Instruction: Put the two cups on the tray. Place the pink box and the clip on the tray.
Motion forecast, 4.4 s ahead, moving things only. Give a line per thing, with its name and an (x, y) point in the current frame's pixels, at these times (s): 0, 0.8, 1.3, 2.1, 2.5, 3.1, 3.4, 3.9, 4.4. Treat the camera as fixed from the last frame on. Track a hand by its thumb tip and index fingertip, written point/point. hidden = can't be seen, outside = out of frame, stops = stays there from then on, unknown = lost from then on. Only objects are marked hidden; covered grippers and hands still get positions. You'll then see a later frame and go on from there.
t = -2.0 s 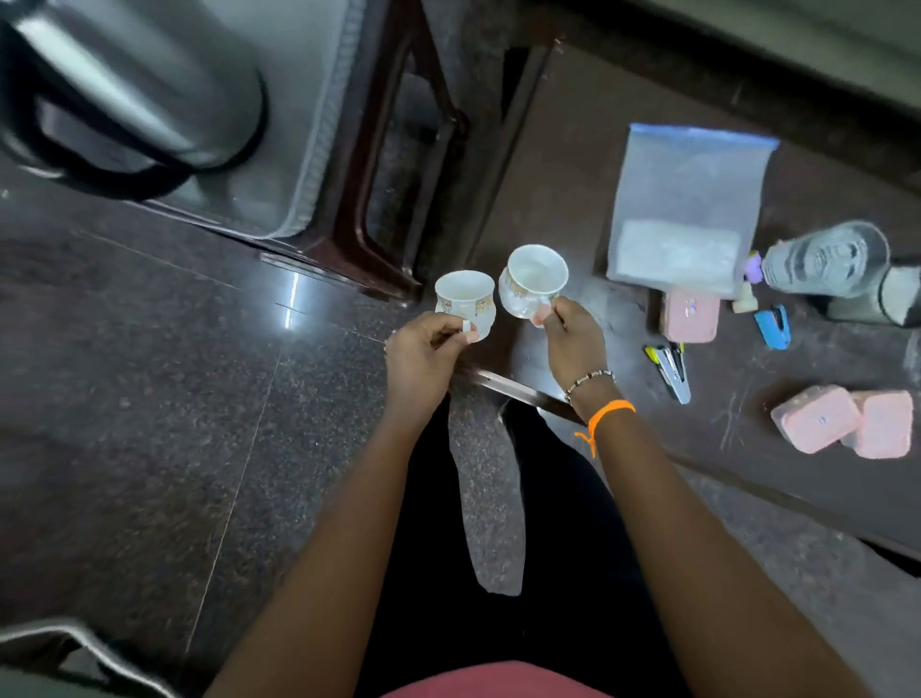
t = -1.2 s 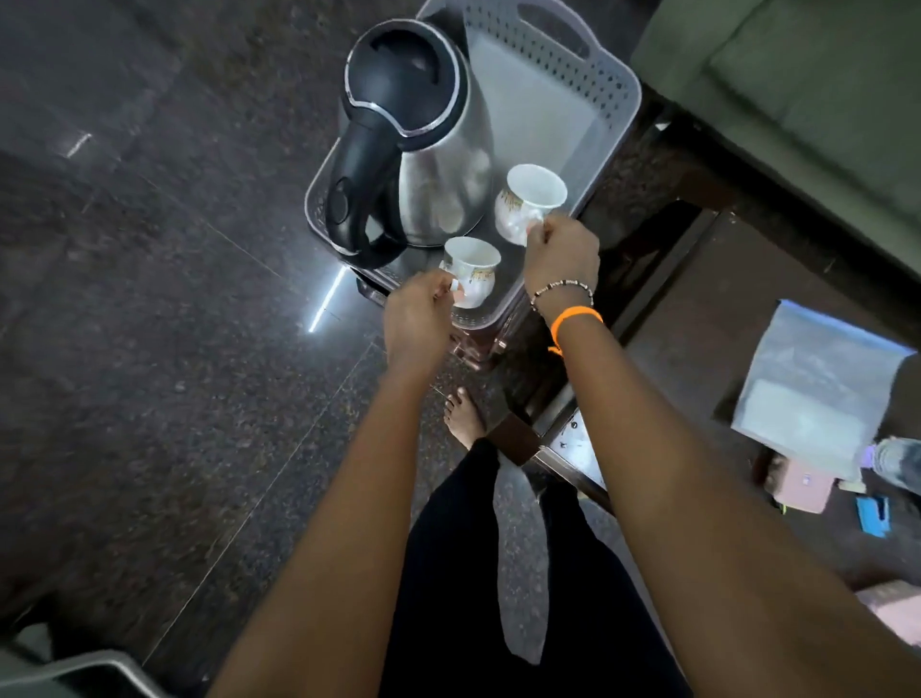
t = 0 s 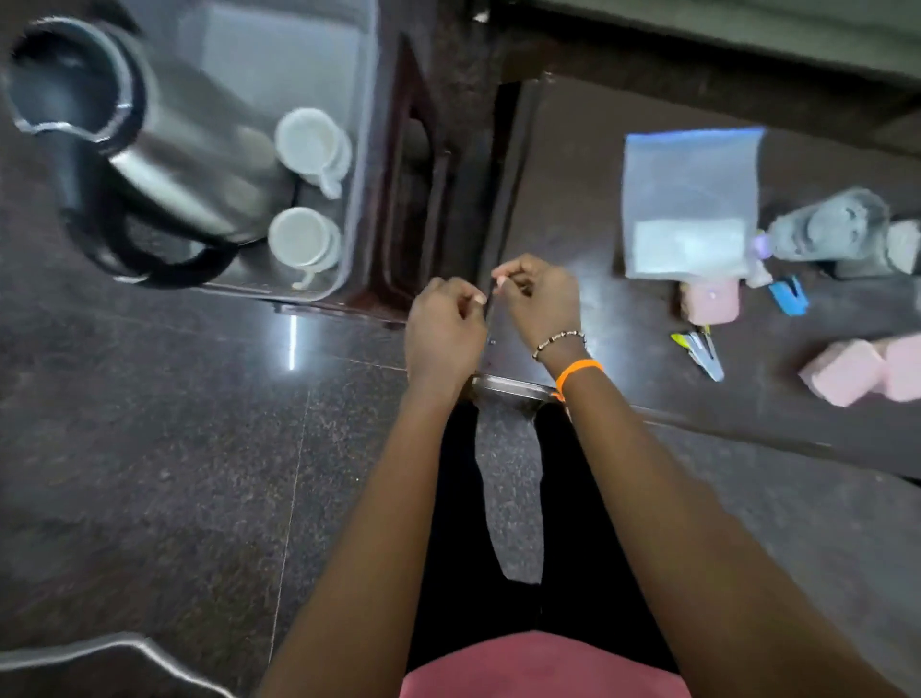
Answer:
small pink lidded box: (711, 299) (714, 298) (766, 328) (702, 313) (498, 225) (318, 49) (334, 67) (344, 80) (354, 93)
small pink lidded box: (845, 371) (845, 371) (850, 375) (776, 324) (578, 220) (375, 82) (355, 42) (325, 44) (328, 36)
left hand: (473, 299)/(480, 299) (707, 325)/(696, 326) (748, 355)/(759, 353) (681, 339)/(681, 327) (481, 267)/(479, 251) (274, 79)/(270, 61) (300, 90)/(308, 89) (304, 76)/(318, 58) (460, 179)/(479, 174)
right hand: (504, 283)/(492, 280) (769, 371)/(755, 364) (819, 389)/(826, 387) (779, 358)/(791, 364) (610, 248)/(626, 248) (409, 117)/(410, 104) (385, 83)/(385, 75) (359, 97)/(333, 91) (510, 179)/(503, 167)

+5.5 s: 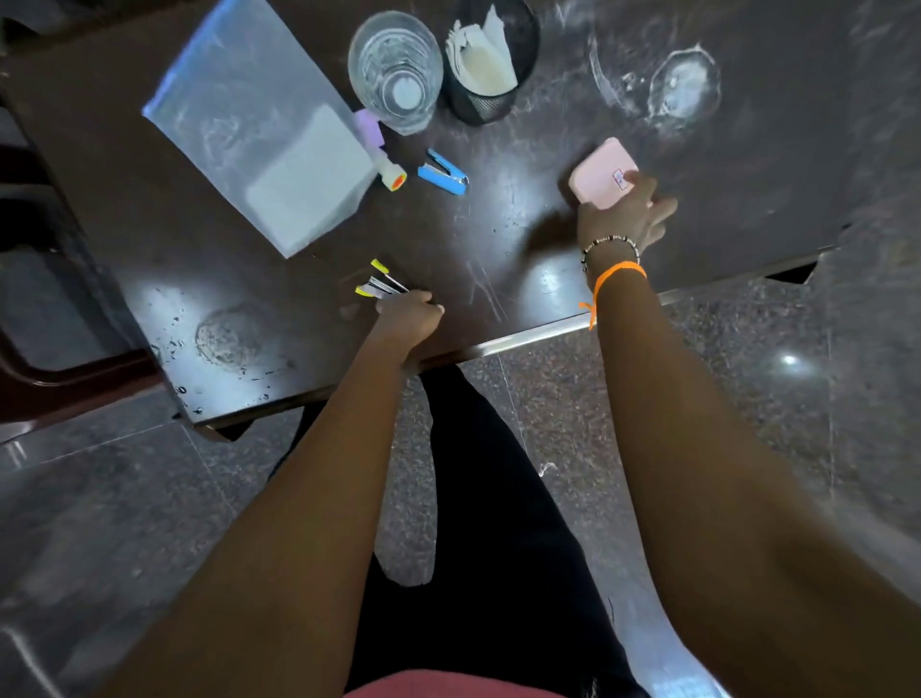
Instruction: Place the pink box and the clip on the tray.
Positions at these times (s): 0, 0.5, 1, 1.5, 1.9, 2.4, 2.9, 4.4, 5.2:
small pink lidded box: (604, 176) (561, 191) (428, 277) outside outside outside outside outside outside
bunch of yellow-tipped clips: (384, 284) (416, 270) (367, 294) outside outside outside outside outside outside
left hand: (438, 308)/(429, 295) (429, 294)/(392, 288) (376, 323)/(361, 330) outside outside outside outside outside outside
right hand: (594, 212)/(626, 179) (535, 227)/(598, 194) (437, 271)/(440, 294) (12, 353)/(21, 329) outside outside outside outside outside

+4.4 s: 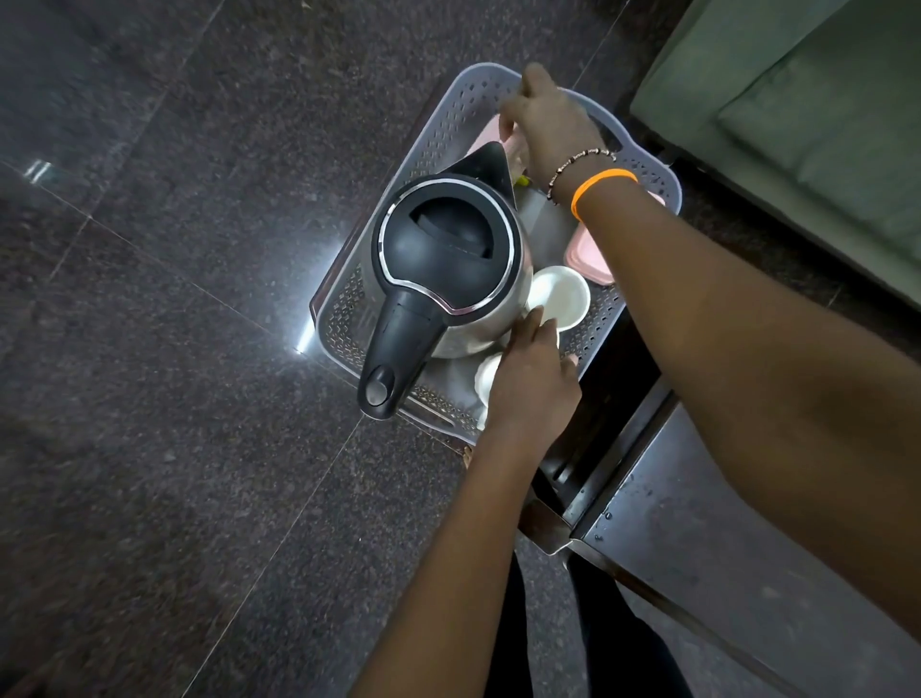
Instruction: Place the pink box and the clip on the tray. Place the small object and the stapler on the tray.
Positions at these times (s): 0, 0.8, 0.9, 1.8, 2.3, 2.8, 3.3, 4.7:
small white stamp with orange end: (900, 566) (900, 566) (900, 566) (900, 566) (882, 557) (865, 547) (871, 562) (541, 245)
small purple stamp: outside outside outside outside outside outside outside (555, 331)
clear zip bag with blue seal and white contents: (867, 476) (867, 476) (867, 476) (867, 476) (857, 463) (833, 464) (835, 453) (835, 453)
left hand: (565, 354)/(553, 322) (564, 337)/(571, 306) (574, 342)/(581, 312) (889, 630)/(891, 626) (810, 592)/(834, 545) (902, 570)/(907, 546) (918, 550)/(918, 528) (554, 352)/(552, 309)
right hand: (528, 129)/(513, 112) (592, 197)/(562, 179) (634, 256)/(613, 236) outside/(917, 607) (890, 579)/(898, 555) (877, 586)/(861, 544) (887, 598)/(869, 559) (567, 252)/(558, 209)

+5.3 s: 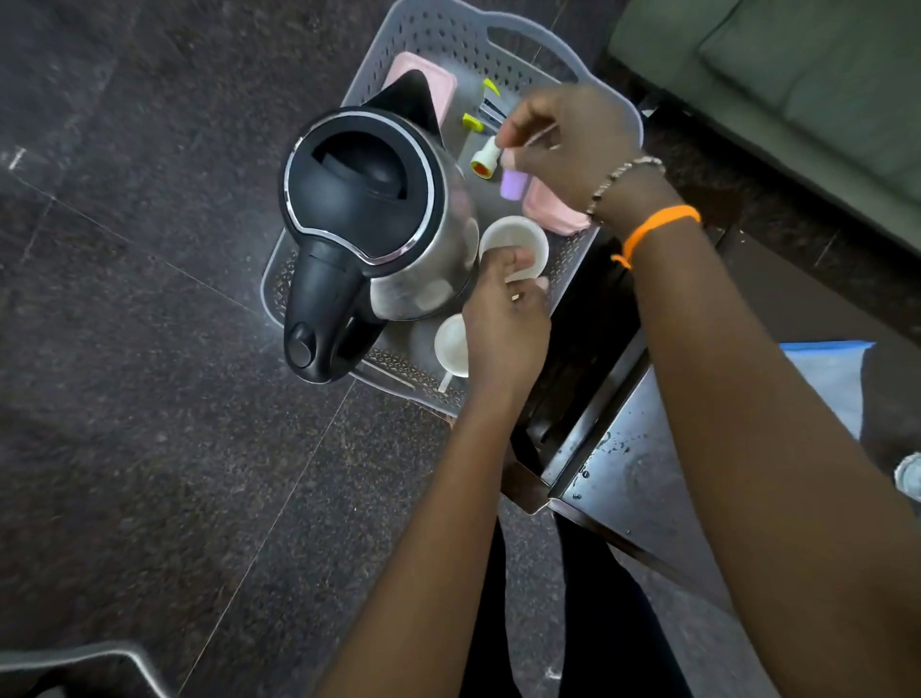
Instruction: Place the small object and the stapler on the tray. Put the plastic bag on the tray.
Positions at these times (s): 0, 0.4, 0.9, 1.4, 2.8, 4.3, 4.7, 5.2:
small purple stamp: (514, 183) (484, 195) stops
small blue stapler: (887, 527) (887, 527) (887, 527) (888, 521) (546, 243) (461, 151) stops
clear zip bag with blue seal and white contents: (832, 377) (832, 377) (832, 377) (832, 377) (832, 377) (832, 377) (832, 377) (781, 405)
left hand: (529, 288)/(531, 258) (510, 290)/(517, 264) (689, 389)/(706, 381) (858, 539)/(865, 542) (500, 328)/(511, 312) (575, 308)/(600, 301) (722, 463)/(735, 459) (757, 498)/(756, 495)
right hand: (510, 155)/(503, 144) (498, 178)/(472, 163) (742, 411)/(729, 403) (871, 553)/(866, 529) (566, 289)/(544, 254) (639, 260)/(623, 261) (732, 473)/(740, 443) (829, 449)/(819, 430)

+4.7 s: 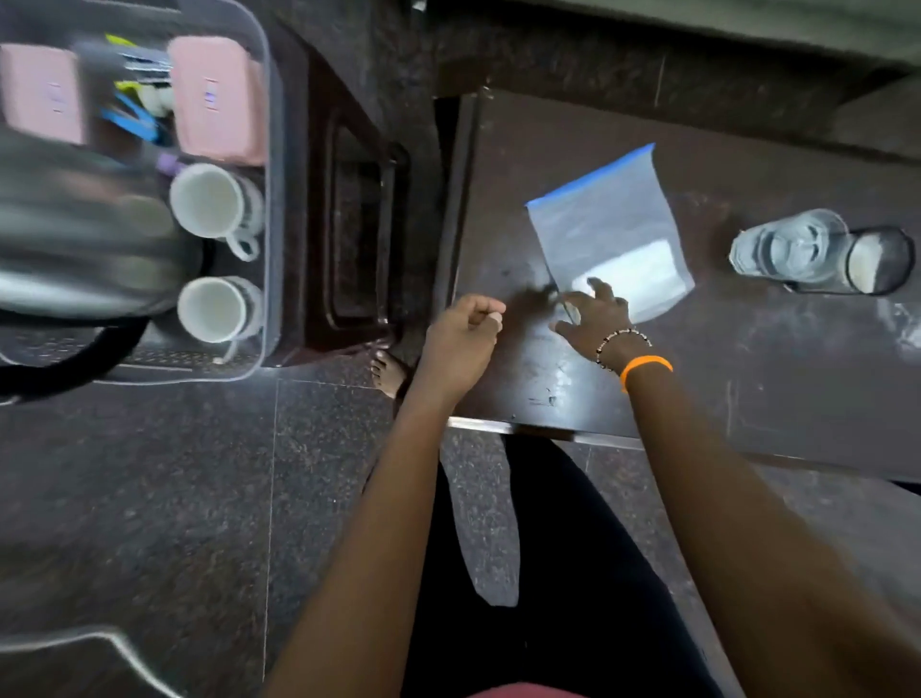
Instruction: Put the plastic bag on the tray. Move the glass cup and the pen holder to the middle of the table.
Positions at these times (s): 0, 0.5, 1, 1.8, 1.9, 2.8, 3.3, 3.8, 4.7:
clear zip bag with blue seal and white contents: (610, 237) (599, 241) (591, 314) (497, 324) (460, 324) (104, 38) (89, 75) (89, 75) hidden
left hand: (493, 318)/(507, 309) (579, 336)/(585, 334) (558, 318)/(515, 296) (461, 350)/(441, 321) (403, 334)/(404, 324) (211, 224)/(212, 219) (233, 226)/(237, 218) (505, 295)/(529, 290) (822, 306)/(799, 259)
right hand: (555, 323)/(562, 293) (657, 263)/(649, 250) (662, 316)/(647, 264) (528, 251)/(571, 268) (496, 250)/(532, 268) (215, 65)/(179, 17) (227, 117)/(194, 93) (588, 266)/(562, 254) (907, 319)/(916, 276)

